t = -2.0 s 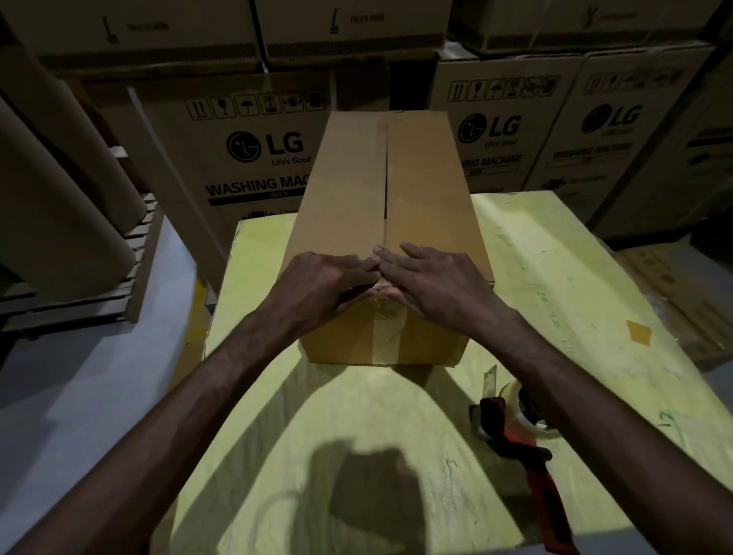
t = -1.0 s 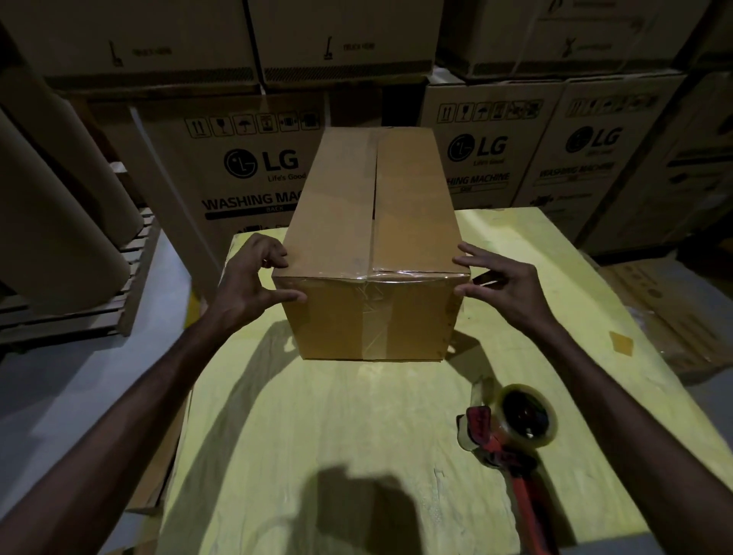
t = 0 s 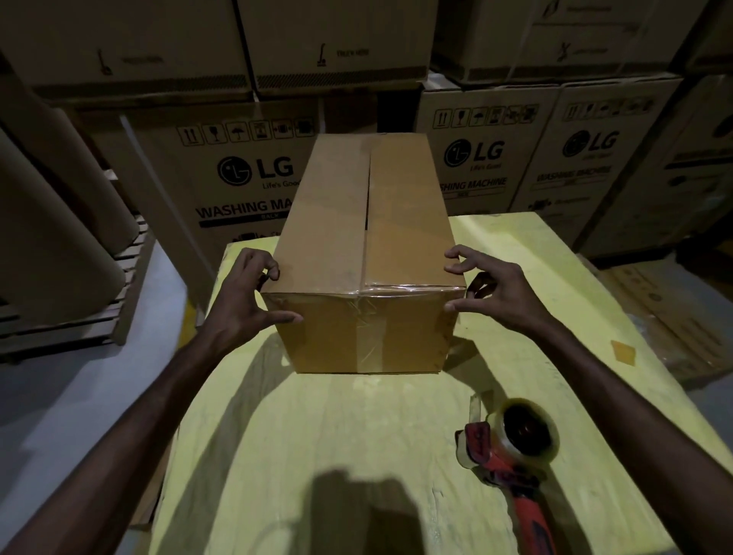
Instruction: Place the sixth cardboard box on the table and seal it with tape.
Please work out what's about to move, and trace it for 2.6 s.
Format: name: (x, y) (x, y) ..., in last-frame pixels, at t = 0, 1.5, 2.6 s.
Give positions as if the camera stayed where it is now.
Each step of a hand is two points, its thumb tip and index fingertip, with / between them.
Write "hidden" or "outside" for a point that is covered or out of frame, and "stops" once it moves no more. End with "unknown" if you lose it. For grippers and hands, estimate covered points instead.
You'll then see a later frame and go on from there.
brown cardboard box with taped edges: (366, 249) (368, 251) outside
left hand: (302, 319)/(276, 280) (313, 257)/(309, 280) outside/(686, 266)
right hand: (447, 309)/(448, 267) (420, 259)/(434, 263) outside

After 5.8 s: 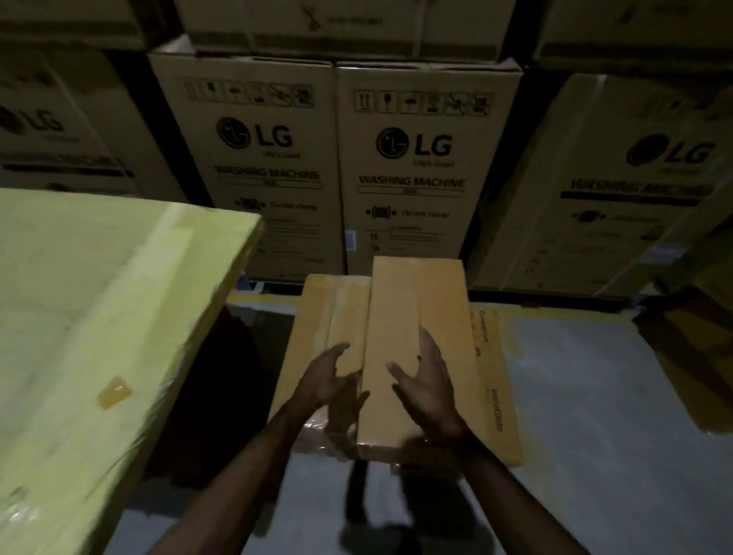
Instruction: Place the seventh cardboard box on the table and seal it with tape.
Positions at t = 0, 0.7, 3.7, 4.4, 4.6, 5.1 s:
left hand: (361, 378)/(346, 346) outside outside outside outside outside
right hand: (386, 362)/(422, 324) outside outside outside outside outside

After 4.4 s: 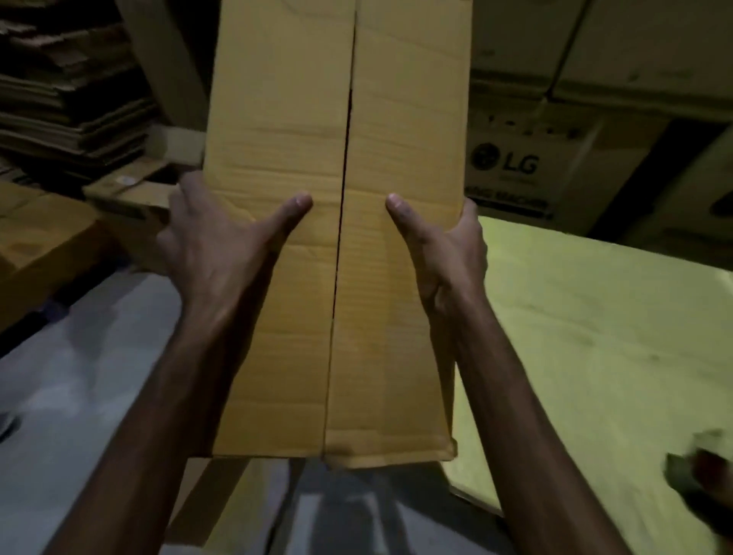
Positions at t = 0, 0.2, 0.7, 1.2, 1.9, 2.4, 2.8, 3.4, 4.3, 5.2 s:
long brown cardboard box: (341, 217) (518, 252) (649, 300) (632, 304) (666, 289) (654, 300) (681, 314) (703, 317) stops
red tape dispenser with clear tape: (704, 481) (704, 481) (704, 481) (704, 481) (704, 481) outside outside outside (726, 205) (724, 194)
left hand: (305, 194)/(210, 173) (483, 211)/(390, 200) (660, 267)/(551, 223) (626, 305)/(556, 235) (663, 297)/(669, 267) (668, 334)/(674, 285) outside/(718, 321) outside (642, 245)/(644, 248) (621, 246)/(642, 226)
right hand: (391, 195)/(446, 191) (565, 214)/(600, 221) (679, 259)/(713, 276) (657, 267)/(714, 253) outside outside outside outside outside outside

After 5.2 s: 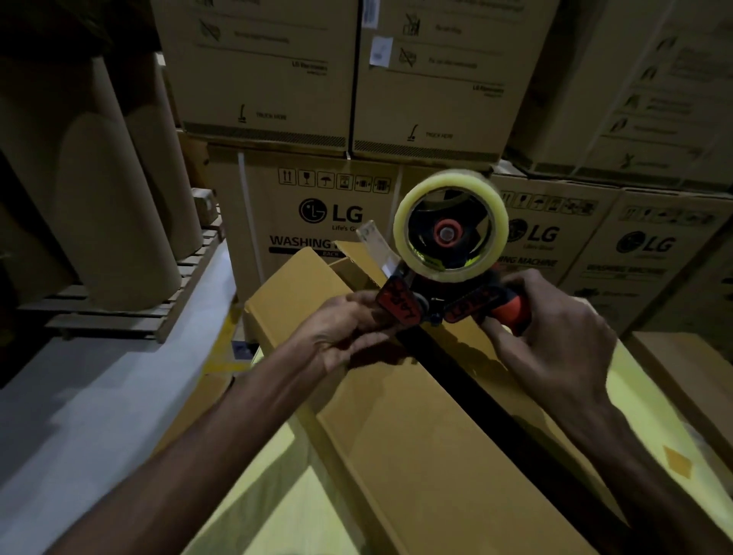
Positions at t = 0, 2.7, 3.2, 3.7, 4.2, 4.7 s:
long brown cardboard box: (447, 406) (423, 391) (428, 401) (433, 410) (431, 405) (426, 412)
red tape dispenser with clear tape: (447, 263) (339, 263) (339, 263) (340, 266) (394, 321) (394, 324)
left hand: (380, 325)/(395, 300) (314, 267)/(321, 262) (317, 274)/(317, 276) (313, 277)/(318, 278) (323, 268)/(324, 282) (353, 334)/(358, 335)
right hand: (480, 319)/(504, 289) (351, 307)/(366, 285) (352, 308)/(367, 285) (356, 314)/(368, 288) (415, 379)/(425, 349) (412, 386)/(426, 356)

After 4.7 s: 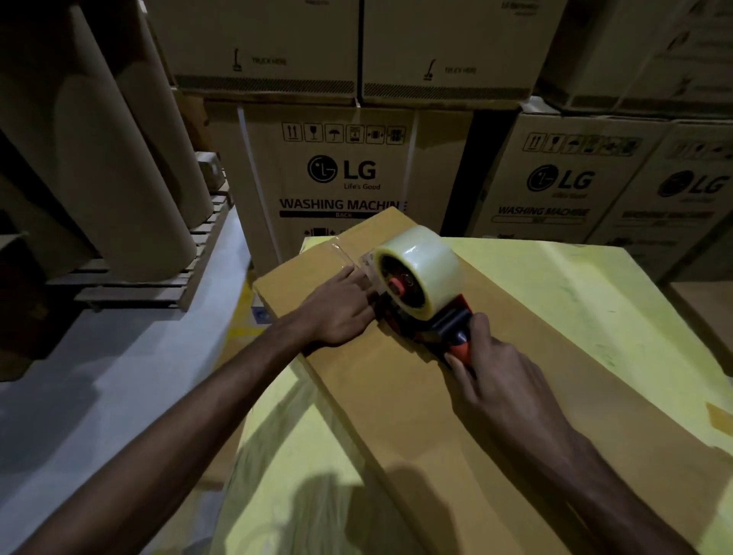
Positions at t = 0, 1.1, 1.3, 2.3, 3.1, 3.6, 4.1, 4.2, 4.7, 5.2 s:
long brown cardboard box: (458, 383) (452, 389) (457, 391) (460, 402) (473, 420) (488, 422) (499, 419) (498, 417) (504, 418) (520, 421)
red tape dispenser with clear tape: (421, 293) (502, 371) (501, 369) (640, 501) (650, 497) outside outside outside outside outside
left hand: (375, 303)/(380, 303) (402, 316)/(403, 269) (454, 404)/(456, 348) (474, 441)/(474, 346) outside/(569, 440) outside/(569, 442) outside/(657, 530) outside/(656, 529) outside/(684, 537) outside/(704, 551)
right hand: (444, 359)/(458, 326) (538, 453)/(573, 435) (539, 452)/(574, 433) outside outside outside outside outside outside outside

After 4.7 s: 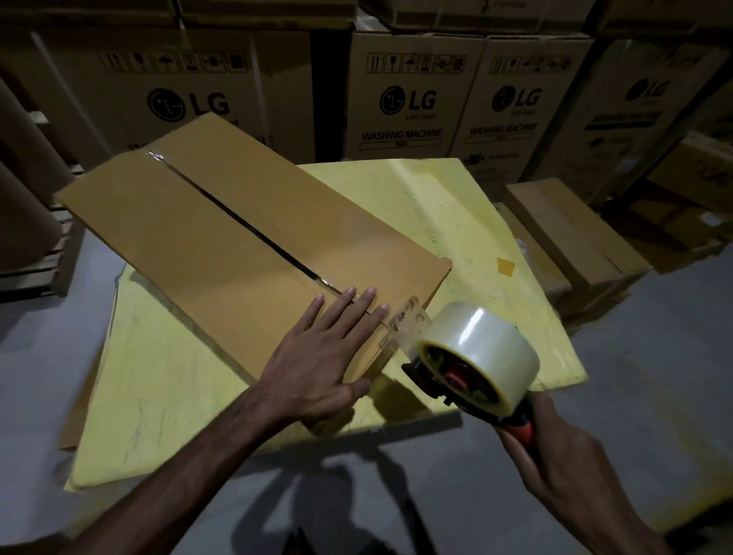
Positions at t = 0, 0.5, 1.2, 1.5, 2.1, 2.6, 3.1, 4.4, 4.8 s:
long brown cardboard box: (246, 243) (255, 241) (250, 244) (256, 243) (247, 251) (264, 258) (291, 251) (336, 255) (336, 255)
red tape dispenser with clear tape: (472, 368) (457, 384) (415, 381) (439, 410) (465, 397) (528, 239) (466, 203) (447, 277) (437, 277)
left hand: (373, 377)/(384, 299) (378, 375)/(395, 305) (366, 382)/(394, 315) (386, 367)/(409, 317) (380, 414)/(386, 350) (359, 403)/(286, 355) (268, 324)/(221, 315) (358, 275)/(378, 309) (335, 318)/(342, 317)
right hand: (498, 436)/(512, 404) (488, 439)/(495, 413) (418, 438)/(436, 417) (425, 457)/(440, 465) (445, 442)/(454, 447) (463, 276)/(478, 268) (427, 247)/(444, 243) (439, 369)/(471, 347) (424, 373)/(451, 342)

